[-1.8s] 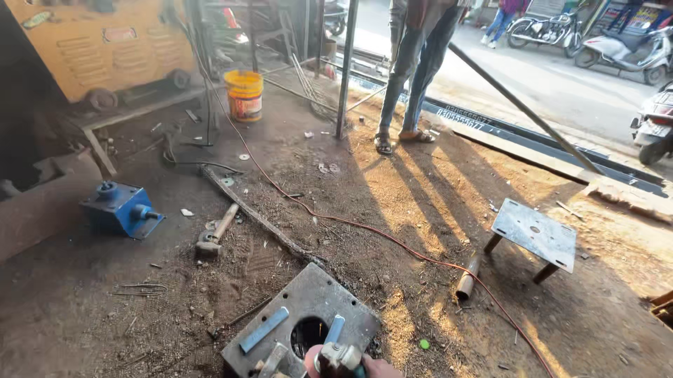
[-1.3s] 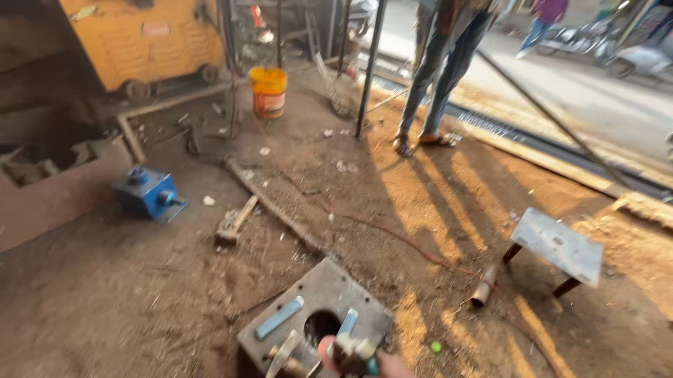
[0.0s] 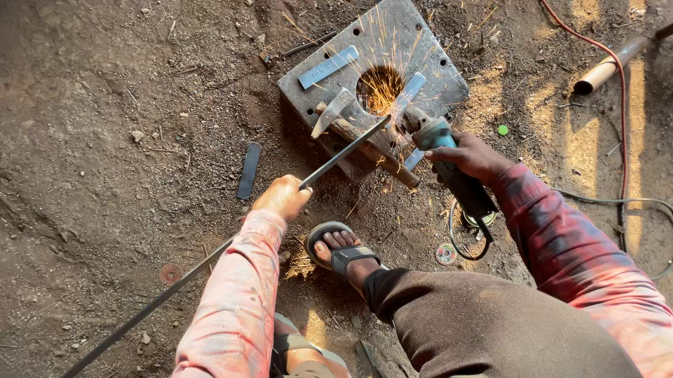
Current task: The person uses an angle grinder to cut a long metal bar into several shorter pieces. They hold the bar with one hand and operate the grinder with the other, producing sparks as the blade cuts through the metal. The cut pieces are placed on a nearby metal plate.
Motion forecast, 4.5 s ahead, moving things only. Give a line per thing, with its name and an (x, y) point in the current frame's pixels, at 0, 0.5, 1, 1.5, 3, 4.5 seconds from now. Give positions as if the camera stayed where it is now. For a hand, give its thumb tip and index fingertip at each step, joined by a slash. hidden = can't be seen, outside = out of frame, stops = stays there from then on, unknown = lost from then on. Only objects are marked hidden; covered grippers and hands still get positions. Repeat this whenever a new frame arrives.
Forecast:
teal angle grinder: (437, 141) (428, 134) (429, 132) (436, 135) (441, 113) (430, 148)
long flat metal bar: (227, 245) (226, 248) (225, 246) (227, 246) (228, 247) (301, 185)
left hand: (307, 190)/(303, 198) (306, 190)/(301, 196) (306, 191)/(301, 200) (308, 190)/(301, 197) (303, 193)/(298, 200) (301, 202)/(294, 204)
right hand: (429, 154)/(427, 150) (423, 160)/(431, 136) (423, 156)/(432, 140) (431, 152)/(430, 149) (441, 128)/(438, 127) (423, 173)/(440, 151)

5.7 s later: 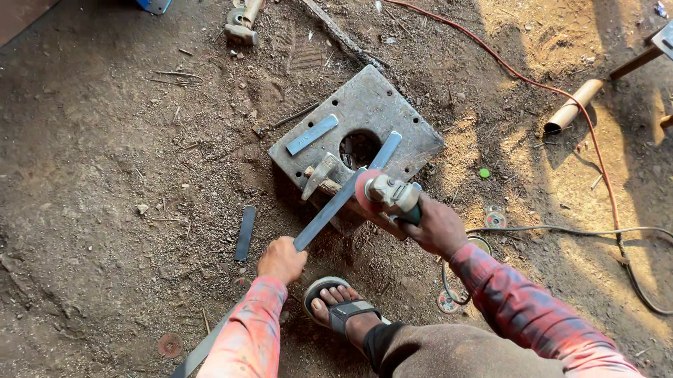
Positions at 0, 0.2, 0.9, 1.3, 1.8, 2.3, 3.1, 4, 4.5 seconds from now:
teal angle grinder: (401, 200) (405, 184) (400, 183) (415, 169) (400, 179) (412, 177) (409, 172) (462, 194) (415, 199)
left hand: (304, 253)/(296, 249) (302, 254)/(297, 251) (302, 260)/(298, 259) (300, 260)/(296, 255) (300, 262)/(296, 259) (298, 267)/(293, 258) (301, 266)/(295, 269) (309, 245)/(302, 244) (306, 248)/(299, 247)
right hand: (399, 222)/(409, 198) (403, 208)/(414, 185) (399, 207)/(408, 181) (412, 195)/(421, 172) (399, 204)/(408, 181) (407, 190)/(401, 185) (408, 191)/(408, 183) (456, 209)/(459, 207) (410, 224)/(429, 207)

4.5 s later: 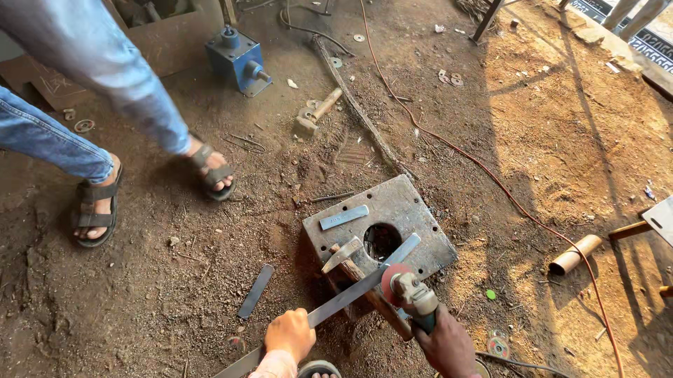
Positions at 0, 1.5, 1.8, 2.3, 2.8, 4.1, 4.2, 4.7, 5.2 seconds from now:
teal angle grinder: (420, 300) (421, 303) (423, 296) (439, 270) (429, 244) (440, 257) (446, 258) (448, 279) (446, 297)
long flat metal bar: (321, 313) (322, 315) (258, 357) outside outside stops
left hand: (308, 328)/(300, 325) (314, 327)/(305, 324) (313, 326)/(307, 324) (315, 329)/(308, 326) (315, 335)/(309, 336) (321, 334)/(312, 334) stops
right hand: (413, 325)/(432, 312) (417, 324)/(432, 309) (419, 318)/(434, 300) (436, 284)/(437, 279) (433, 257)/(439, 252) (444, 272)/(446, 265) (450, 273)/(450, 261) (449, 291)/(448, 290) (444, 306)/(444, 306)

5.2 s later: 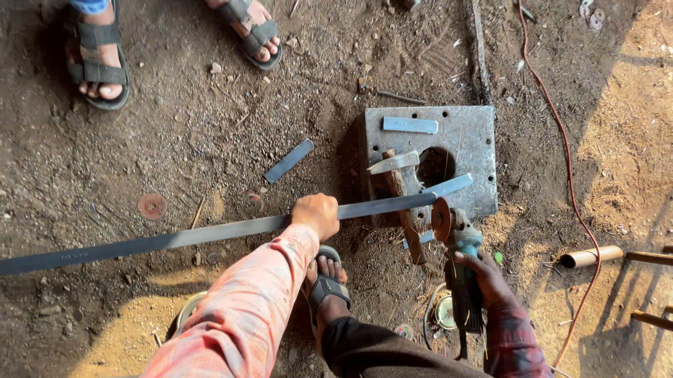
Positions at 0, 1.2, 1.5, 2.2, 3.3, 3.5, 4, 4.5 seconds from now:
teal angle grinder: (464, 248) (503, 266) (511, 257) (469, 259) (458, 241) (459, 238) (458, 234) (457, 240)
long flat metal bar: (221, 232) (288, 215) (305, 212) (246, 233) (241, 231) (237, 232) stops
left hand: (331, 218)/(326, 217) (281, 226)/(270, 220) (297, 218)/(291, 214) (323, 224)/(317, 219) (322, 225)/(315, 222) (323, 225)/(317, 221) (320, 222)/(316, 219) (319, 220)/(316, 218)
right hand: (459, 255)/(456, 254) (504, 269)/(483, 264) (512, 261)/(493, 251) (461, 263)/(454, 249) (453, 248)/(449, 240) (453, 244)/(447, 237) (451, 237)/(444, 238) (450, 246)/(444, 242)

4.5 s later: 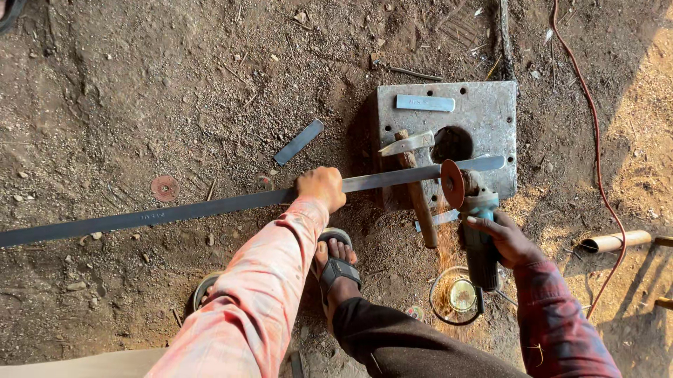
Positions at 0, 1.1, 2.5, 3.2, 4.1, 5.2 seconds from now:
teal angle grinder: (478, 213) (474, 205) (548, 229) (491, 211) hidden (526, 170)
long flat metal bar: (250, 201) (246, 197) (274, 196) (275, 195) (230, 171) (248, 186)
left hand: (335, 192)/(332, 189) (335, 189)/(329, 188) (407, 197)/(402, 190) (352, 190)/(348, 190) (304, 177)/(302, 168) (403, 181)/(402, 175)
right hand: (472, 219)/(465, 215) (469, 212)/(462, 212) (516, 213)/(509, 207) (485, 217)/(479, 208) unknown

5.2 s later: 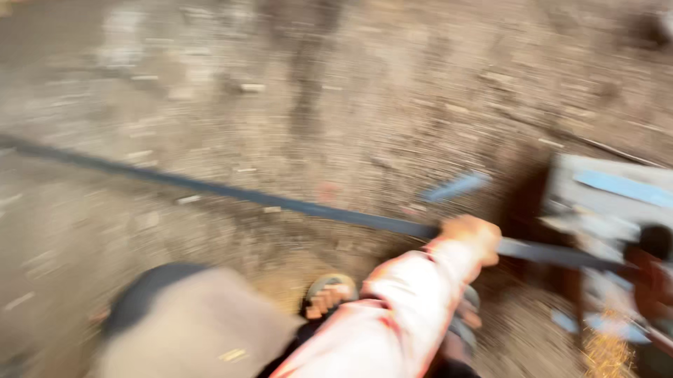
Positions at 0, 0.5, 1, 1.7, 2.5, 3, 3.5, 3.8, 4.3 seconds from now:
teal angle grinder: (658, 296) (645, 341) (648, 338) (652, 338) (648, 341) (650, 346) (651, 347) (651, 331) (652, 343)
long flat metal bar: (331, 213) (386, 242) (388, 246) stops
left hand: (483, 255)/(483, 249) (461, 261)/(455, 256) (464, 265)/(458, 260) stops
right hand: (670, 336)/(651, 319) (638, 348)/(628, 342) (640, 344)/(630, 334) (641, 342)/(630, 329) (640, 346)/(628, 339) (641, 350)/(628, 344) (643, 352)/(631, 342) (641, 333)/(629, 326) (641, 346)/(629, 340)

